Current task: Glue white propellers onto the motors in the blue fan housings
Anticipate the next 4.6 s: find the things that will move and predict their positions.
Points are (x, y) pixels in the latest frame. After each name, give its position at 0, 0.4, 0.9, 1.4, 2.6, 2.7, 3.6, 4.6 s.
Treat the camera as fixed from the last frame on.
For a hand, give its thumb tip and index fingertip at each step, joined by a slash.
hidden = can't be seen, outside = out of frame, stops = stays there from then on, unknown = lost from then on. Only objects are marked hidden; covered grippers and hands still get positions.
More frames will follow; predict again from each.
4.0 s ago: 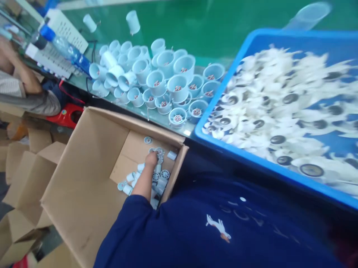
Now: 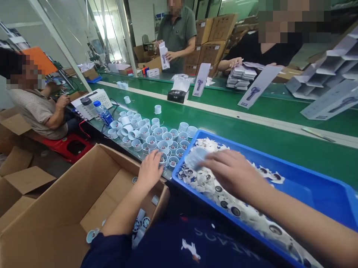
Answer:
light blue fan housing: (195, 158) (185, 129) (186, 130) hidden hidden hidden hidden hidden
light blue fan housing: (158, 109) (158, 109) (158, 109) (151, 115) (239, 130) outside outside (306, 173)
left hand: (161, 166)/(163, 154) (159, 175)/(154, 155) (134, 186)/(131, 169) (134, 185)/(134, 171) (203, 132)/(196, 117) (248, 168)/(241, 140) outside/(345, 249) (257, 182)/(246, 160)
right hand: (199, 160)/(191, 159) (184, 134)/(180, 131) (187, 129)/(186, 127) (153, 122)/(154, 118) unknown

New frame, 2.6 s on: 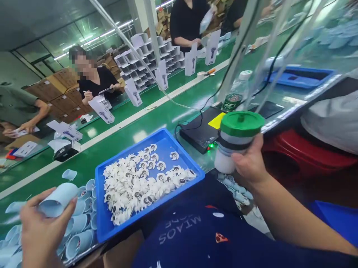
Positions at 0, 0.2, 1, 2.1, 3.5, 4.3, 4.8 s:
light blue fan housing: (58, 201) (99, 190) (158, 183) (121, 176) (134, 175) (119, 137) (125, 144)
light blue fan housing: (69, 175) (69, 175) (69, 175) (69, 175) (69, 175) (69, 175) (90, 157)
glue bottle with green lid: (234, 143) (232, 146) (145, 136) (188, 135) (188, 135) (188, 135) (202, 123)
white propeller: hidden hidden hidden hidden (136, 173) (119, 137) (124, 143)
left hand: (77, 195)/(64, 189) (111, 193)/(92, 183) (178, 187)/(165, 180) (139, 178)/(127, 171) (155, 181)/(144, 168) (130, 145)/(124, 138) (105, 145)/(102, 142)
right hand: (237, 156)/(251, 129) (230, 163)/(213, 148) (140, 147)/(142, 134) (173, 158)/(165, 157) (150, 176)/(145, 172) (166, 176)/(160, 175) (202, 138)/(206, 118)

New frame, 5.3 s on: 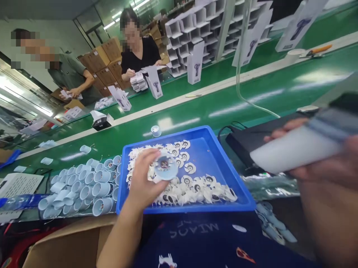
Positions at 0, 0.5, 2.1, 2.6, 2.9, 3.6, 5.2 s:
light blue fan housing: (166, 167) (206, 198) (139, 171) (140, 174) (131, 171) (166, 178) (146, 136)
glue bottle with green lid: (310, 141) (246, 139) (276, 157) stops
white propeller: hidden hidden hidden (165, 152) (169, 150) (172, 179) (146, 135)
left hand: (165, 171)/(159, 149) (229, 207)/(212, 191) (152, 168)/(142, 161) (154, 169)/(143, 162) (144, 169)/(129, 160) (174, 182)/(170, 163) (123, 157)/(120, 155)
right hand: (317, 128)/(289, 123) (241, 148)/(211, 124) (170, 162)/(169, 158) (167, 155)/(170, 150) (165, 155)/(166, 152) (174, 179)/(169, 174) unknown

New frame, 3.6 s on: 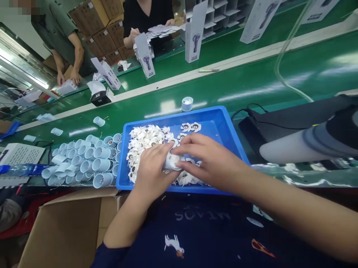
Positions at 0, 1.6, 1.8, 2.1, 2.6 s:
light blue fan housing: (171, 159) (149, 115) stops
light blue fan housing: (99, 121) (99, 121) (99, 121) (104, 119) (206, 177)
glue bottle with green lid: (316, 141) (316, 141) (316, 141) (338, 130) hidden
white propeller: (175, 160) (148, 113) stops
left hand: (178, 164)/(177, 144) (123, 135)/(120, 134) (123, 139)/(120, 138) (113, 125)/(103, 116) (214, 194)/(203, 159)

